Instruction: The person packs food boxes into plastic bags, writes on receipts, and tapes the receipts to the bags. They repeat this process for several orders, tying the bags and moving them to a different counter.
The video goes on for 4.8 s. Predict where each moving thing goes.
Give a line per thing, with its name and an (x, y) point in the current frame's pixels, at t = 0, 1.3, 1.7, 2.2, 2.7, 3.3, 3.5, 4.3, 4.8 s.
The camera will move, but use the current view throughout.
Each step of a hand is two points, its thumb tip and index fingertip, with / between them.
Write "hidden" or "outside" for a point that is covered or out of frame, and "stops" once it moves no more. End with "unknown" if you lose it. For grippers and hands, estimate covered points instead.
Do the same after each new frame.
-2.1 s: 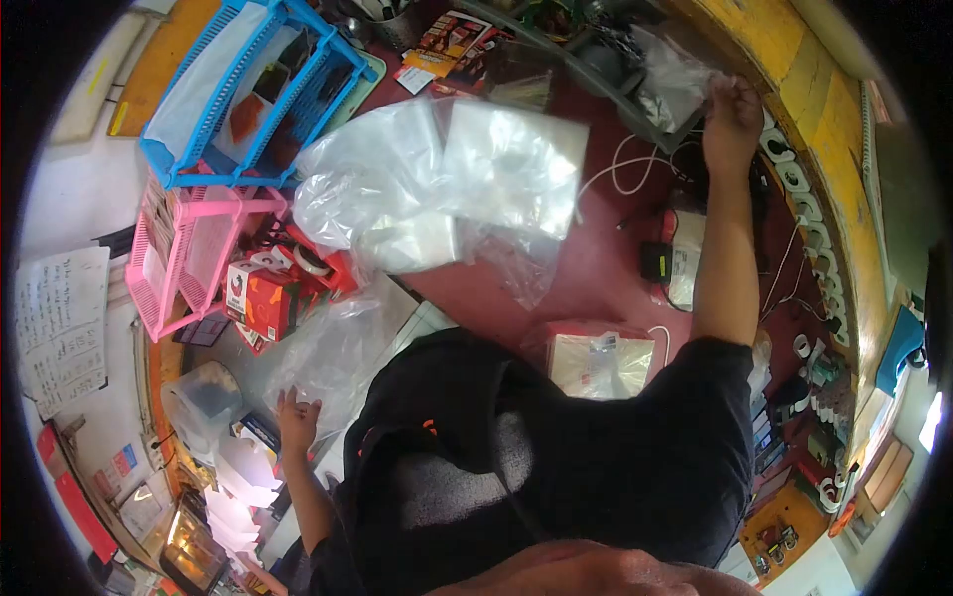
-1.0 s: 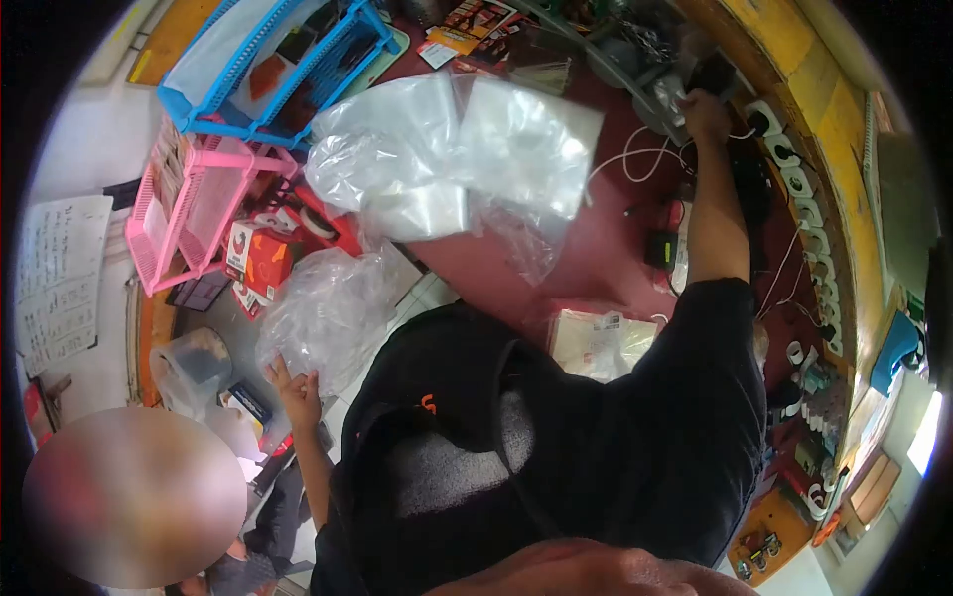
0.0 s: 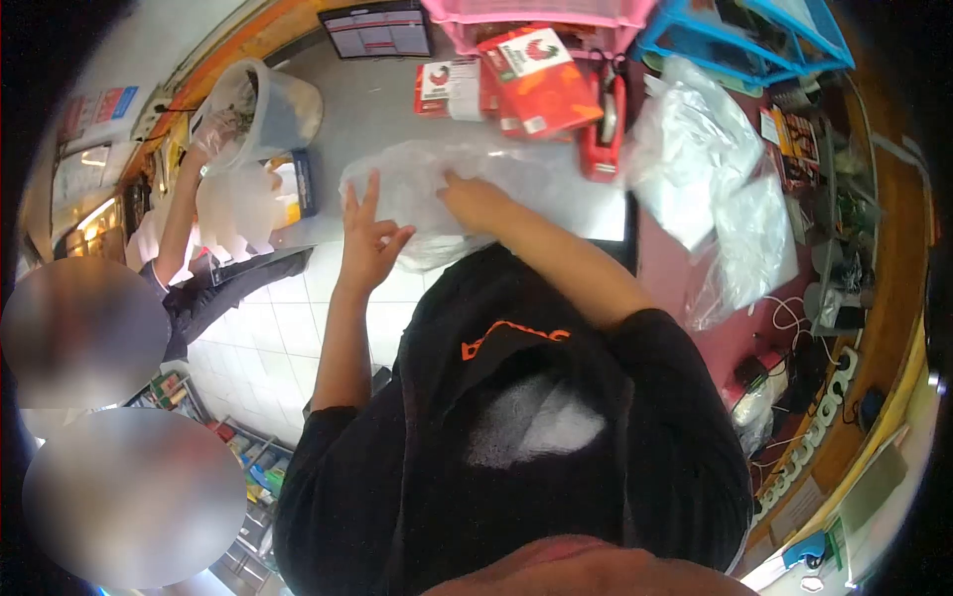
clear plastic carrier bag: (462, 186) (342, 162) (365, 165) (350, 188) (343, 180) (336, 187) (333, 188) (378, 185) (357, 201)
red food box: (539, 79) (358, 153) (388, 142) (409, 181) stops
red food box: hidden (502, 85) (502, 85) (498, 76) (349, 198) (348, 183) (353, 171) (364, 205) (364, 205)
left hand: (411, 230)/(393, 239) (297, 123)/(294, 120) (307, 194)/(313, 195) (284, 218)/(303, 201) (299, 198)/(296, 195) (299, 220)/(280, 198) (305, 257)/(306, 257) (403, 178)/(397, 159) (452, 212)/(440, 182)
right hand: (443, 204)/(441, 200) (363, 185)/(362, 134) (374, 174)/(404, 120) (470, 91)/(530, 56) (359, 210)/(361, 160) (336, 191)/(368, 169) (368, 185)/(386, 166) (431, 202)/(442, 200) (290, 248)/(280, 262)

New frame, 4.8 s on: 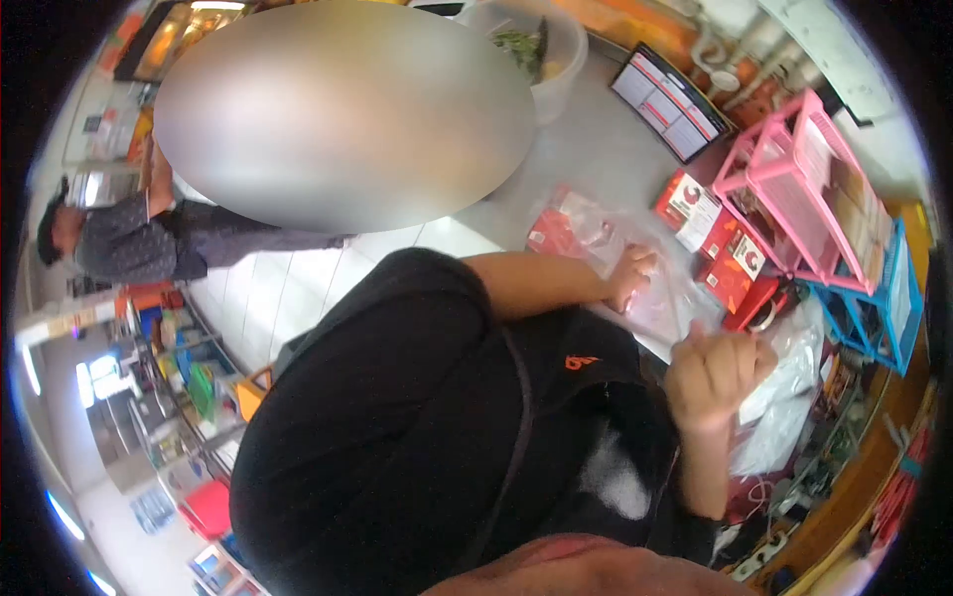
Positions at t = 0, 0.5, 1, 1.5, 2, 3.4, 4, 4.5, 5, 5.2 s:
clear plastic carrier bag: (625, 268) (642, 275) (674, 278) (649, 271) (646, 265) (630, 266) (624, 285) (643, 299) (704, 324) (663, 341)
red food box: (733, 265) (733, 265) (746, 260) (713, 282) (801, 328) (635, 267) hidden hidden hidden hidden
red food box with receipt: (691, 212) (691, 212) (691, 212) (691, 212) (691, 212) (734, 277) (608, 264) (649, 277) stops
left hand: (635, 308)/(643, 279) (594, 279)/(561, 244) (589, 231)/(570, 230) (565, 248)/(577, 212) (561, 248)/(567, 212) (564, 242)/(568, 204) (555, 237)/(562, 184) (510, 196)/(545, 168) (794, 262)/(791, 242) (734, 269)/(728, 255)
right hand: (687, 338)/(687, 350) (746, 344)/(751, 355) (735, 248)/(758, 254) (700, 278)/(741, 296) (775, 353)/(819, 311) (730, 298)/(774, 237) (618, 296)/(617, 238) (736, 378)/(755, 366) (653, 364)/(654, 354) (690, 328)/(691, 310)

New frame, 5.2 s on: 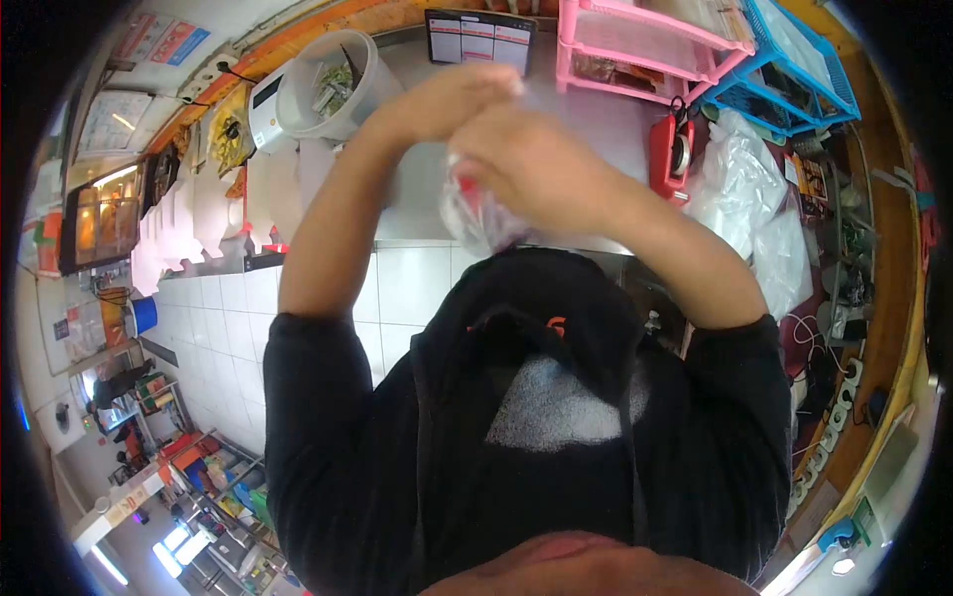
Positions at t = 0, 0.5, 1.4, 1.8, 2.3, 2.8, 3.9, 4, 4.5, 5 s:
clear plastic carrier bag: (484, 201) (539, 208) (535, 181) (527, 196) (511, 197) (528, 184) (630, 180) (648, 204) (663, 462) outside
red food box with receipt: (474, 186) (474, 186) (474, 186) (474, 186) (474, 186) (474, 186) (667, 166) (700, 208) (694, 514) outside
left hand: (517, 102)/(515, 98) (523, 167)/(517, 163) (533, 83)/(520, 97) (542, 160)/(550, 151) (526, 155)/(521, 154) (509, 101)/(495, 111) (624, 199)/(624, 175) (656, 311)/(647, 285) (589, 563)/(595, 565) outside
right hand: (467, 165)/(460, 154) (522, 185)/(519, 191) (575, 247)/(577, 241) (537, 137)/(530, 137) (545, 171)/(543, 158) (579, 223)/(585, 215) (683, 201)/(649, 164) (708, 232)/(681, 188) (663, 478)/(672, 443) outside

